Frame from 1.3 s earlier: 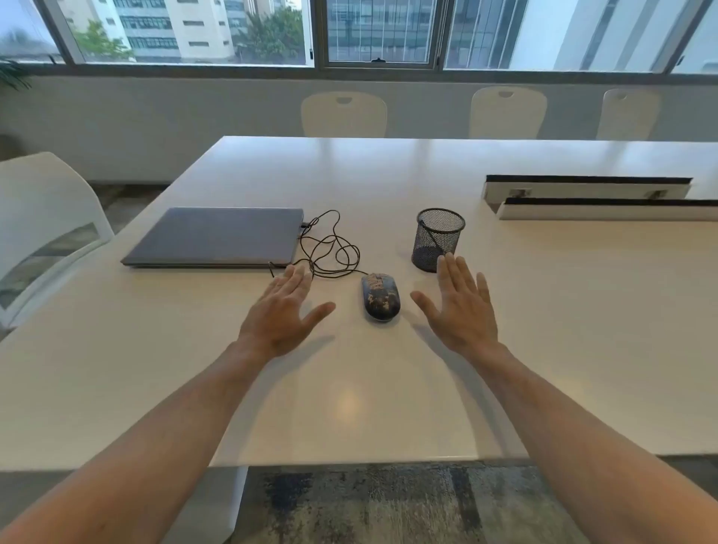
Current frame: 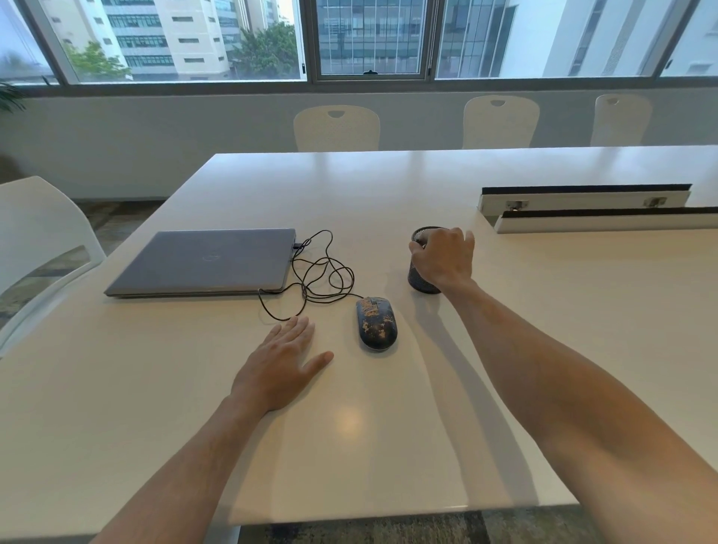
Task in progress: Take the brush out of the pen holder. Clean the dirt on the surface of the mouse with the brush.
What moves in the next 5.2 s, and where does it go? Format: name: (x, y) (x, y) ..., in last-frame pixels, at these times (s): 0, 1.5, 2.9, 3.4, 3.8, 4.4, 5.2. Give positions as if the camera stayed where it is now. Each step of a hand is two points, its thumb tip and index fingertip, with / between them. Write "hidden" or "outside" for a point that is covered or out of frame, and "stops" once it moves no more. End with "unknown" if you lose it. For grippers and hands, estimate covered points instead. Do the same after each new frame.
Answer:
black wired computer mouse: (377, 323) (377, 323) (366, 415) (324, 534) outside outside outside
small blue brush with white bristles: hidden (475, 329) (457, 382) (420, 488) (379, 526) outside outside
left hand: (329, 350)/(310, 315) (387, 359)/(369, 275) (378, 486)/(351, 367) outside/(305, 483) outside outside outside
right hand: (419, 236)/(420, 247) (497, 304)/(487, 321) (463, 359)/(480, 380) (428, 453)/(419, 473) (390, 486)/(372, 515) (422, 516)/(409, 543) outside

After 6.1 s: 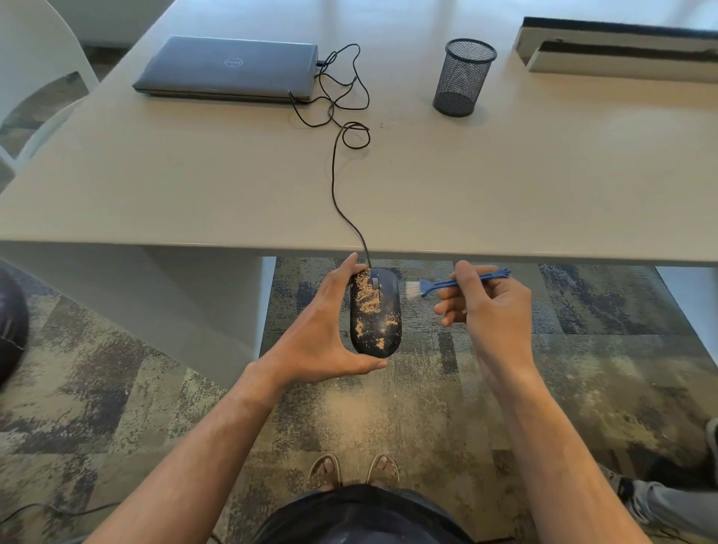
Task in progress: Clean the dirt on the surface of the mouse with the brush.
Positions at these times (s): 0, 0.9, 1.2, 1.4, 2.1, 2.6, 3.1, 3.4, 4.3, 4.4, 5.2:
black wired computer mouse: (376, 313) (379, 317) (382, 317) (381, 319) (391, 322) (388, 318) (386, 318) (388, 318) (378, 303) (379, 304) (378, 297)
small blue brush with white bristles: (457, 282) (457, 276) (437, 272) (458, 273) (443, 276) (454, 300) (470, 307) (449, 273) (461, 292) (449, 279) (473, 310)
left hand: (390, 362)/(359, 254) (395, 368)/(370, 261) (395, 369)/(369, 263) (393, 370)/(368, 264) (401, 373)/(379, 268) (401, 370)/(376, 267) (398, 370)/(373, 268) (401, 370)/(376, 267) (392, 353)/(365, 255) (392, 353)/(365, 255) (392, 345)/(362, 250)
right hand: (461, 263)/(446, 281) (461, 257)/(446, 275) (433, 261)/(430, 269) (457, 257)/(447, 272) (449, 263)/(432, 281) (458, 284)/(440, 300) (474, 289)/(455, 304) (442, 266)/(431, 271) (461, 283)/(442, 284) (452, 272)/(432, 275) (475, 299)/(453, 301)

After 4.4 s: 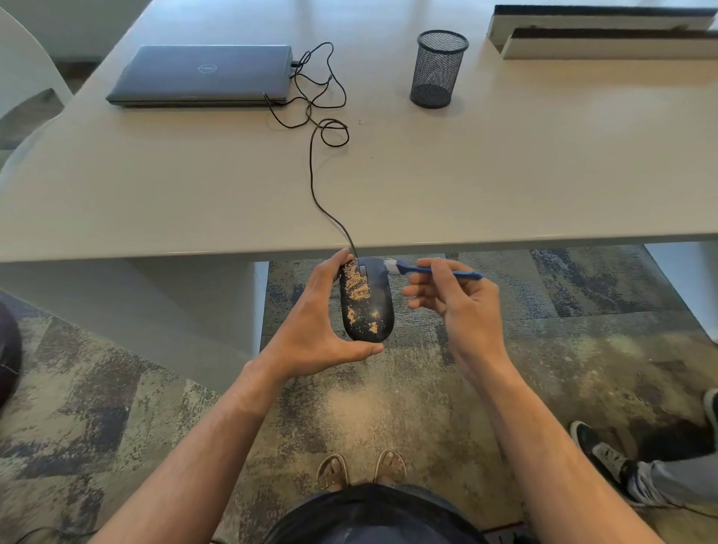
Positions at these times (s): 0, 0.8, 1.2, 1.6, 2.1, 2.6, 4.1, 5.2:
black wired computer mouse: (367, 299) (365, 293) (363, 297) (366, 304) (362, 304) (373, 313) (368, 313) (363, 311)
small blue brush with white bristles: (433, 270) (458, 299) (414, 309) (448, 321) (432, 350) (413, 262) (424, 323) (427, 322)
left hand: (382, 347)/(350, 252) (382, 340)/(347, 248) (381, 343)/(345, 250) (383, 352)/(351, 254) (380, 354)/(346, 256) (389, 362)/(358, 262) (383, 361)/(351, 267) (381, 359)/(347, 265)
right hand: (436, 263)/(417, 267) (459, 288)/(438, 292) (408, 307)/(396, 302) (444, 316)/(427, 311) (430, 344)/(415, 339) (401, 254)/(395, 258) (419, 321)/(410, 315) (424, 313)/(408, 312)

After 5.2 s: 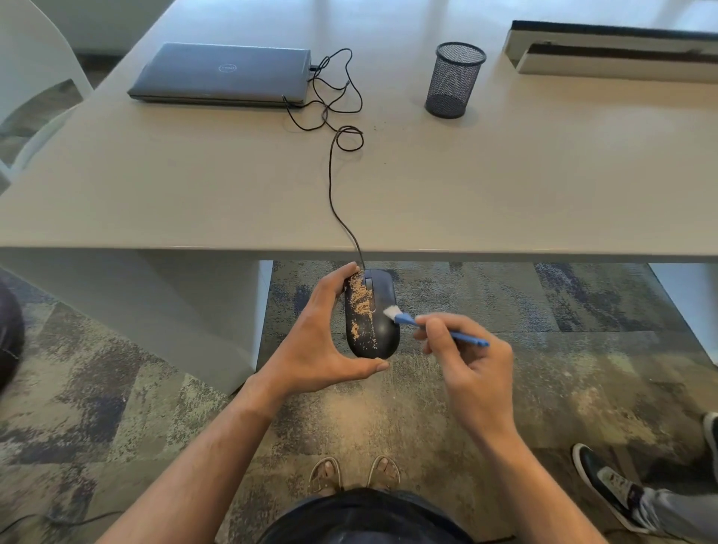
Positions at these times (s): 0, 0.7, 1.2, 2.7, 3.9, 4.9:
small blue brush with white bristles: (436, 329) (447, 308) (424, 277) (447, 336) (423, 259) (353, 280)
left hand: (387, 363)/(358, 268) (391, 363)/(363, 266) (389, 367)/(364, 271) (388, 351)/(359, 259) (395, 359)/(370, 256) (393, 364)/(360, 263)
right hand: (434, 319)/(418, 318) (435, 297)/(428, 292) (416, 265)/(406, 272) (438, 324)/(426, 316) (420, 256)/(424, 255) (362, 282)/(359, 271)

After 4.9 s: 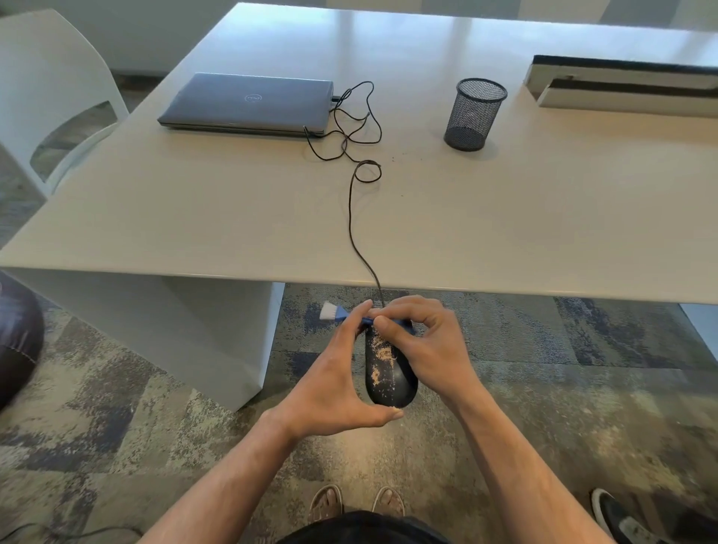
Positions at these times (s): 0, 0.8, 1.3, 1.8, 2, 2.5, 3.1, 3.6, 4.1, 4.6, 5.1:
black wired computer mouse: (390, 365) (384, 354) (387, 354) (386, 354) (384, 353) (380, 348) (377, 354) (378, 364) (373, 372) (376, 373) (376, 381)
small blue brush with white bristles: (365, 319) (362, 314) (339, 313) (331, 319) (337, 323) (368, 370) (328, 378) (301, 359) (324, 367) (357, 380) (330, 358)
left hand: (402, 410)/(372, 301) (397, 407)/(369, 295) (360, 359)/(347, 297) (341, 322)/(351, 319) (348, 328)/(355, 327) (380, 376)/(376, 363) (344, 379)/(342, 369) (316, 358)/(316, 353) (337, 367)/(335, 362) (368, 381)/(365, 373) (347, 358)/(344, 353)
right hand: (373, 321)/(370, 311) (396, 370)/(398, 314) (398, 368)/(399, 313) (396, 369)/(397, 314) (395, 370)/(396, 313) (390, 365)/(395, 313) (387, 370)/(391, 317) (387, 380)/(392, 324) (384, 388)/(388, 331) (385, 392)/(390, 332) (389, 399)/(392, 337)

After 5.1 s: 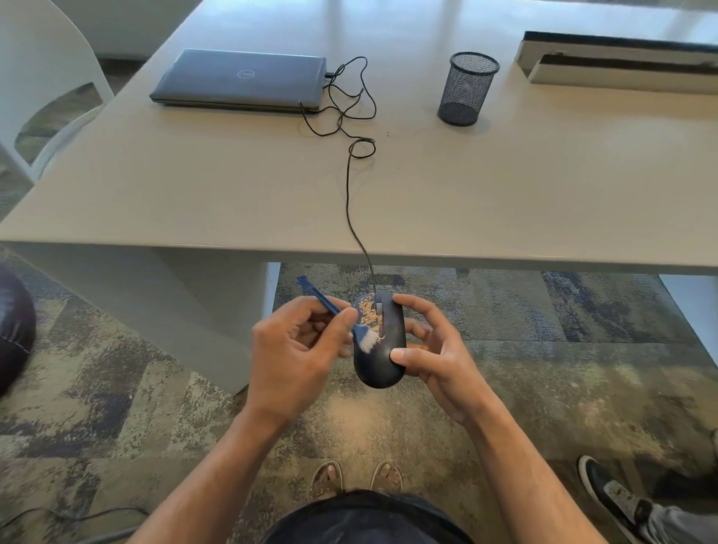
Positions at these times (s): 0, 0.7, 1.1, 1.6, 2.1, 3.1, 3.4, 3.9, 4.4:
small blue brush with white bristles: (337, 313) (345, 312) (323, 289) (340, 285) (341, 277) (340, 282) (367, 309) (369, 315) (371, 294)
left hand: (353, 312)/(349, 309) (360, 311)/(358, 308) (334, 286)/(335, 287) (350, 283)/(350, 284) (349, 275)/(349, 275) (358, 284)/(353, 286) (378, 311)/(375, 309) (382, 317)/(376, 311) (379, 291)/(373, 288)

